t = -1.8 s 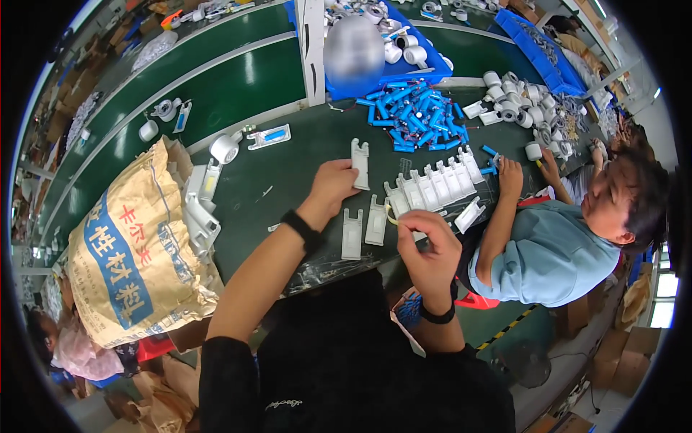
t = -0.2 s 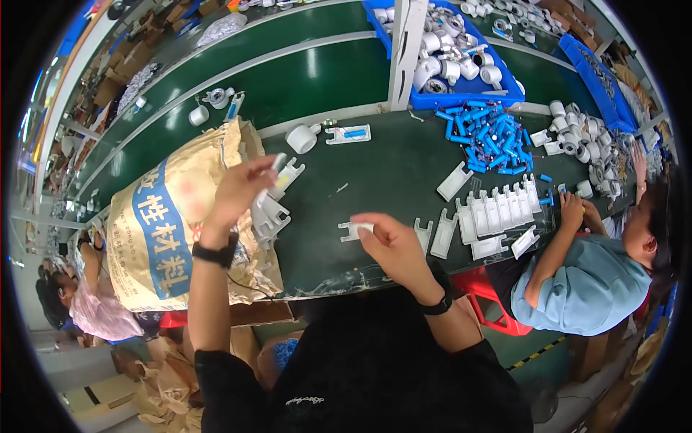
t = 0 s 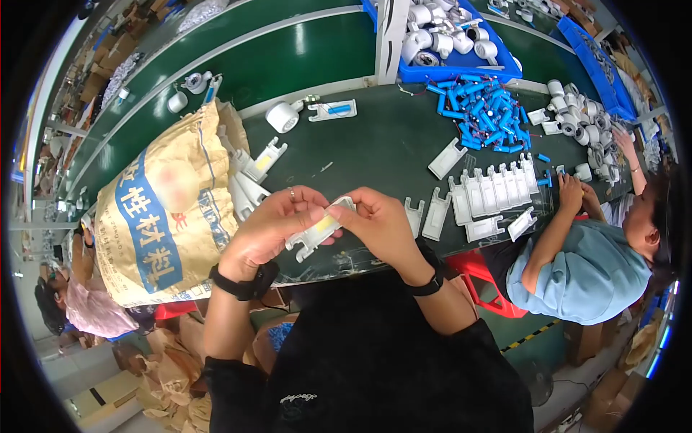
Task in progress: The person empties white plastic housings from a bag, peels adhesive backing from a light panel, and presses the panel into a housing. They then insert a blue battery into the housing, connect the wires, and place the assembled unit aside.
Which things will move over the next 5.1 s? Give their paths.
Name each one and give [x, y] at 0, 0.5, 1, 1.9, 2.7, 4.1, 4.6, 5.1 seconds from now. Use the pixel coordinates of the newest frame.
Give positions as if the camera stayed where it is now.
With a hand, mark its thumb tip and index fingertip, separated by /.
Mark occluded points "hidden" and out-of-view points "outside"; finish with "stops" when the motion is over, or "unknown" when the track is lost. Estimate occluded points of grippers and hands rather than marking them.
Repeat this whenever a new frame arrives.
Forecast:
white plastic housing: [321, 228] [338, 202] [333, 215] [426, 142] hidden [425, 139] stops
yellow adhesive backing strip: [322, 224] [336, 209] [338, 222] [480, 246] hidden hidden hidden hidden
left hand: [314, 202]/[329, 203] [321, 200]/[327, 171] [326, 210]/[335, 184] [413, 133]/[409, 129] [303, 264]/[303, 256] [297, 107]/[264, 112] [284, 117]/[261, 95] [301, 110]/[308, 120]
right hand: [339, 211]/[342, 198] [370, 227]/[372, 217] [351, 243]/[344, 237] [485, 227]/[479, 240] [256, 134]/[273, 190] [385, 205]/[380, 188] [389, 110]/[395, 103] [384, 116]/[391, 105]

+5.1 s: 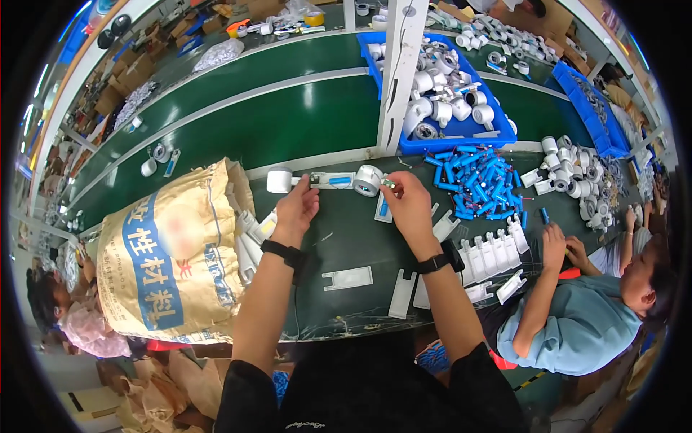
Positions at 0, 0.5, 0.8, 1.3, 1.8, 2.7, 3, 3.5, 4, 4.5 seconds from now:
round white lamp head wired to battery housing: [282, 182] [283, 181] [283, 180] [282, 181] [283, 181] [281, 183] [280, 179] [268, 134] [256, 129] [247, 146]
round white lamp head wired to battery housing: [369, 181] [369, 179] [369, 179] [369, 180] [368, 182] [366, 185] [362, 178] [310, 112] [303, 120] [303, 120]
left hand: [305, 175]/[310, 185] [308, 171]/[313, 175] [309, 171]/[315, 174] [308, 172]/[311, 175] [310, 172]/[312, 174] [307, 173]/[311, 178] [298, 182]/[260, 174] [279, 139]/[255, 130] [281, 133]/[260, 127] [359, 266]/[358, 249]
right hand: [383, 188]/[390, 177] [384, 186]/[390, 178] [383, 186]/[390, 180] [381, 186]/[390, 182] [381, 185]/[390, 183] [379, 190]/[388, 181] [361, 185]/[374, 159] [307, 129]/[322, 115] [357, 193]/[358, 184] [402, 192]/[392, 182]

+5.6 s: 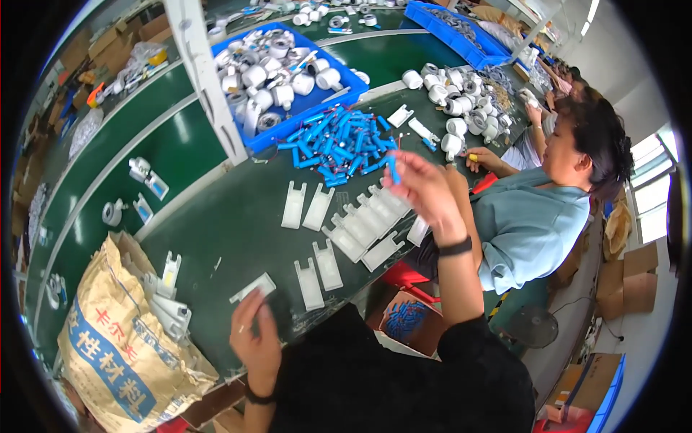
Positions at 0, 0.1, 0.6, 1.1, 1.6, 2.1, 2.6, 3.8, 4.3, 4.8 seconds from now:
blue battery with wires: [394, 170] [373, 228] [322, 288] [417, 167] [411, 172] [418, 178] stops
blue battery with wires: hidden hidden hidden hidden hidden hidden [405, 102] [412, 188] stops
left hand: [266, 309]/[262, 291] [301, 288]/[299, 268] [319, 295]/[315, 278] [212, 319]/[197, 306] [212, 318]/[198, 306] [215, 321]/[200, 309] [248, 308]/[243, 291] [199, 296]/[188, 285] [193, 294]/[184, 283] [239, 252]/[221, 229]
right hand: [402, 165]/[393, 159] [382, 217]/[368, 208] [336, 291]/[330, 280] [423, 174]/[427, 169] [417, 178]/[418, 175] [413, 147]/[412, 144] [407, 107]/[407, 106] [416, 193]/[419, 187] [415, 203]/[420, 190] [316, 286]/[311, 280]

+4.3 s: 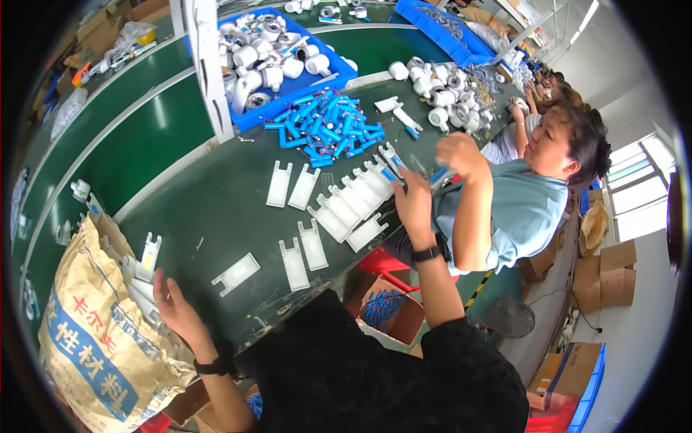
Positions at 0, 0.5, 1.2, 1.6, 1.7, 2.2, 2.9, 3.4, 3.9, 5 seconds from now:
round white lamp head wired to battery housing: [436, 125] [436, 125] [201, 167] [195, 169] [194, 171] [185, 179] stops
blue battery with wires: hidden hidden [379, 133] [360, 128] [359, 128] [398, 112] [386, 179] [377, 179] [381, 198] [379, 192]
white plastic housing: [374, 182] [374, 182] [374, 182] [374, 182] [374, 182] [374, 182] [374, 182] [373, 183] [369, 198] [369, 193]
left hand: [169, 280]/[160, 270] [219, 233]/[200, 209] [195, 183]/[195, 152] [226, 166]/[223, 166] [231, 156]/[227, 160] [208, 147]/[211, 158] [207, 153]/[214, 157] [205, 157]/[212, 160] [358, 222]/[338, 180] [384, 197]/[380, 181]
right hand: [394, 185]/[399, 173] [299, 266]/[293, 259] [380, 132]/[380, 123] [356, 133]/[362, 124] [356, 133]/[361, 124] [395, 119]/[395, 110] [394, 185]/[392, 177] [385, 186]/[381, 178] [386, 212]/[388, 197] [379, 204]/[377, 192]

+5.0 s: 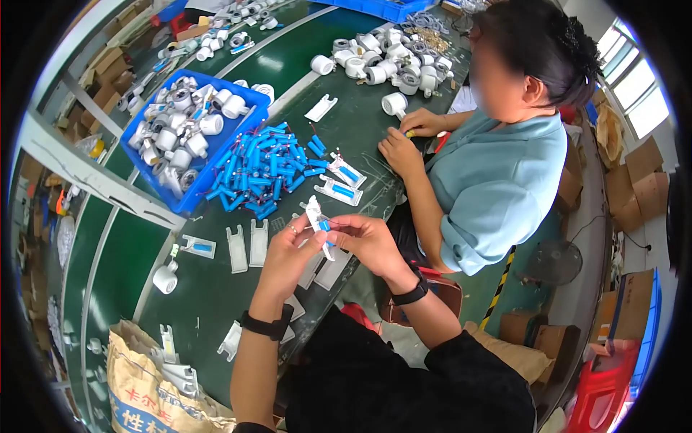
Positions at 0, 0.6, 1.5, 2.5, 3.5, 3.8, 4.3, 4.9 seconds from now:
blue battery with wires: [323, 225] [330, 222] [367, 194] [329, 232] [281, 254] [273, 256] [280, 258] [371, 203]
white plastic housing: [320, 226] [326, 224] [311, 211] [295, 233] [272, 257] [266, 257] [272, 258] [366, 204]
left hand: [324, 233]/[321, 213] [334, 240]/[325, 208] [300, 209]/[311, 199] [318, 219]/[310, 205] [231, 248]/[253, 216] [236, 250]/[254, 221] [238, 249]/[263, 218] [216, 339]/[202, 319]
right hand: [330, 237]/[325, 223] [333, 230]/[331, 221] [381, 189]/[371, 185] [340, 223]/[323, 235] [292, 265]/[290, 251] [283, 268]/[283, 257] [293, 271]/[290, 258] [381, 211]/[383, 202]

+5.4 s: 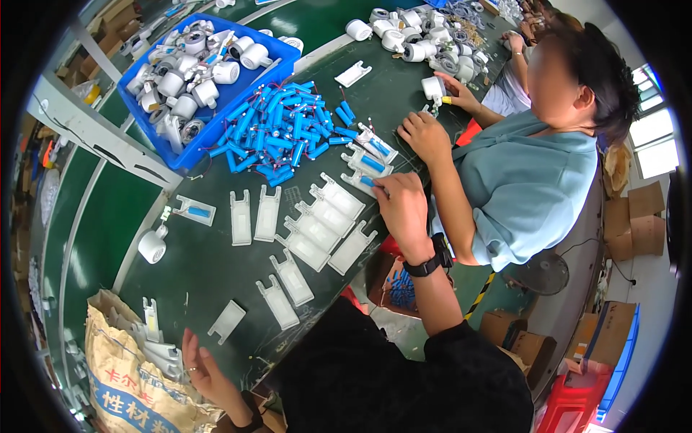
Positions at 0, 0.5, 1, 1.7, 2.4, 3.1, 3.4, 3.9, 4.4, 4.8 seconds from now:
blue battery with wires: hidden [364, 105] [351, 84] [360, 211] [339, 200] stops
blue battery with wires: hidden hidden hidden hidden hidden [354, 93] [361, 83] [345, 46] [336, 118] [387, 220]
blue battery with wires: hidden hidden hidden hidden hidden [254, 115] [216, 114] [223, 125] [272, 144] [236, 276]
left hand: [202, 351]/[195, 337] [202, 352]/[196, 339] [219, 332]/[214, 316] [287, 312]/[273, 295] [213, 301]/[205, 285] [251, 122]/[248, 115] [216, 118]/[210, 114] [222, 130]/[216, 114] [275, 143]/[298, 150] [256, 265]/[249, 250]
right hand: [378, 192]/[379, 185] [362, 105]/[368, 99] [353, 91]/[353, 84] [370, 217]/[370, 205] [353, 195]/[354, 181] [351, 97]/[352, 91] [365, 79]/[357, 67] [347, 44]/[351, 37] [359, 123]/[347, 99] [401, 232]/[386, 209]

